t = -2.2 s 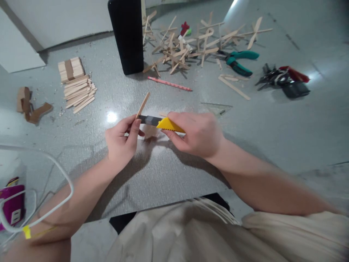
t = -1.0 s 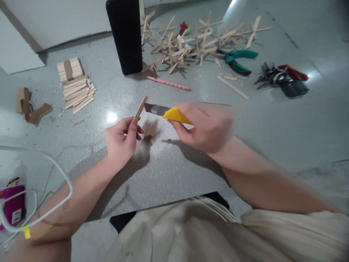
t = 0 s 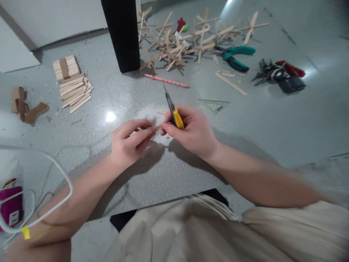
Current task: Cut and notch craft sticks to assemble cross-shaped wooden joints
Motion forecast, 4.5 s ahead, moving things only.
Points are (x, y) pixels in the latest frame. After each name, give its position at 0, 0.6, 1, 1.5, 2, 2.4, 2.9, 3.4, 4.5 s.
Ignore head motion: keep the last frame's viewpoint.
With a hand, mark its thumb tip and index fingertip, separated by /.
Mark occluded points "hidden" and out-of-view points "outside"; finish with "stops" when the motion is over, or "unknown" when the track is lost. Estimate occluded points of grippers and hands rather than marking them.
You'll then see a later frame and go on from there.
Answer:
yellow and black utility knife: (177, 118) (196, 105) (187, 112) (183, 111) (181, 111) (181, 112) (182, 122) (185, 125) (173, 131)
notched wooden craft stick: (156, 129) (155, 121) (159, 126) (157, 118) (153, 119) (163, 122) (162, 129) (161, 131) (154, 134)
left hand: (151, 134)/(156, 133) (129, 113)/(128, 113) (149, 132)/(155, 127) (156, 129)/(152, 123) (156, 129)/(152, 122) (158, 136)/(158, 128) (149, 135)/(154, 133) (150, 135)/(154, 133) (147, 132)/(148, 137)
right hand: (160, 126)/(166, 127) (170, 117)/(178, 116) (165, 122)/(171, 120) (164, 120)/(161, 113) (163, 122)/(163, 110) (164, 122)/(168, 114) (158, 134)/(169, 130) (159, 136)/(171, 131) (183, 138)/(167, 132)

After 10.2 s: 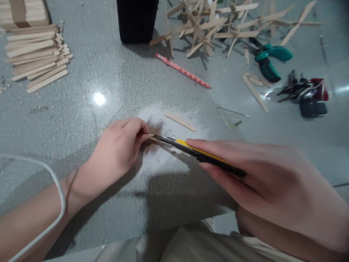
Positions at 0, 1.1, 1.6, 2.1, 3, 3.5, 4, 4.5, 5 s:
yellow and black utility knife: (197, 153) (198, 142) (204, 140) (204, 145) (208, 115) (176, 113) (182, 111) stops
notched wooden craft stick: (153, 137) (146, 120) (149, 115) (146, 125) (150, 127) (173, 162) (154, 132) (153, 134) (152, 137)
left hand: (144, 135)/(145, 139) (135, 124)/(134, 124) (136, 124)/(147, 121) (137, 127)/(145, 127) (135, 131)/(141, 137) (156, 156)/(158, 163) (153, 141)/(148, 134) (153, 144)/(156, 145) (146, 149)/(148, 150)
right hand: (207, 162)/(185, 148) (195, 148)/(179, 131) (197, 146)/(179, 127) (196, 151)/(176, 133) (206, 128)/(195, 107) (181, 129)/(163, 131) (159, 149)/(155, 144) (156, 149)/(152, 138) (154, 153)/(151, 150)

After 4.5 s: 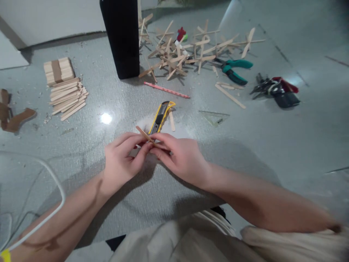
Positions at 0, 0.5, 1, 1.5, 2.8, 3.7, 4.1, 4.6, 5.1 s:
notched wooden craft stick: (148, 137) (148, 140) (151, 144) (148, 139) (161, 150) (156, 146) (153, 143) (153, 144) (158, 158)
left hand: (148, 143)/(150, 143) (144, 148)/(146, 148) (146, 147)/(147, 152) (146, 144)/(146, 145) (155, 157)/(153, 162) (154, 150)/(152, 153) (151, 143)/(148, 147) (152, 149)/(150, 152) (146, 140)/(144, 142)
right hand: (152, 148)/(148, 140) (151, 150)/(150, 150) (156, 149)/(152, 150) (153, 153)/(148, 151) (168, 146)/(155, 140) (163, 147)/(150, 146) (162, 155)/(153, 160) (156, 153)/(149, 142) (160, 145)/(156, 146)

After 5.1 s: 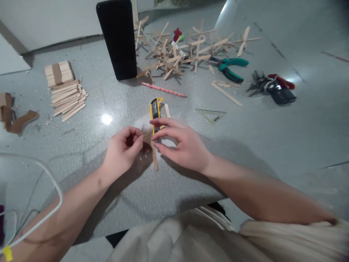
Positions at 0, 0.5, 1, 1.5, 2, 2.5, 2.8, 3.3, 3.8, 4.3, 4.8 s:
notched wooden craft stick: (155, 156) (155, 155) (153, 153) (159, 155) (162, 151) (164, 151) (165, 153) (164, 154) (162, 153) (157, 145) (145, 134)
left hand: (143, 138)/(141, 141) (120, 128)/(123, 119) (139, 138)/(142, 139) (150, 151)/(150, 154) (145, 155)/(148, 158) (147, 155)/(154, 155) (149, 157)/(157, 155) (150, 158)/(158, 156) (150, 158)/(159, 157) (153, 146)/(153, 144) (151, 142)/(148, 134)
right hand: (157, 143)/(153, 144) (155, 172)/(163, 166) (160, 168)/(169, 165) (163, 157)/(170, 163) (164, 156)/(166, 156) (164, 154)/(164, 156) (163, 154)/(163, 157) (162, 156)/(160, 160) (162, 159)/(162, 164) (164, 146)/(159, 144) (163, 131)/(164, 131)

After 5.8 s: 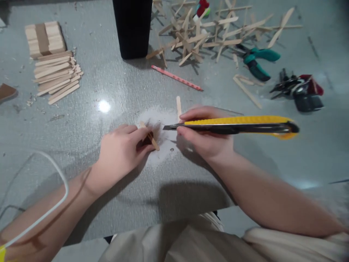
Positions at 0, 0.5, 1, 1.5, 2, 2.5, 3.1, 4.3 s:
yellow and black utility knife: (234, 126) (207, 128) (198, 124) (199, 125) (187, 149) (190, 145) (194, 140) (181, 162)
left hand: (153, 143)/(150, 134) (145, 132)/(147, 135) (145, 133)/(148, 135) (144, 132)/(144, 136) (145, 131)/(144, 137) (144, 132)/(145, 137) (145, 133)/(145, 138) (145, 133)/(146, 141)
right hand: (175, 126)/(179, 123) (161, 138)/(164, 134) (160, 136)/(159, 136) (160, 137)/(159, 138) (159, 146)/(155, 147) unknown

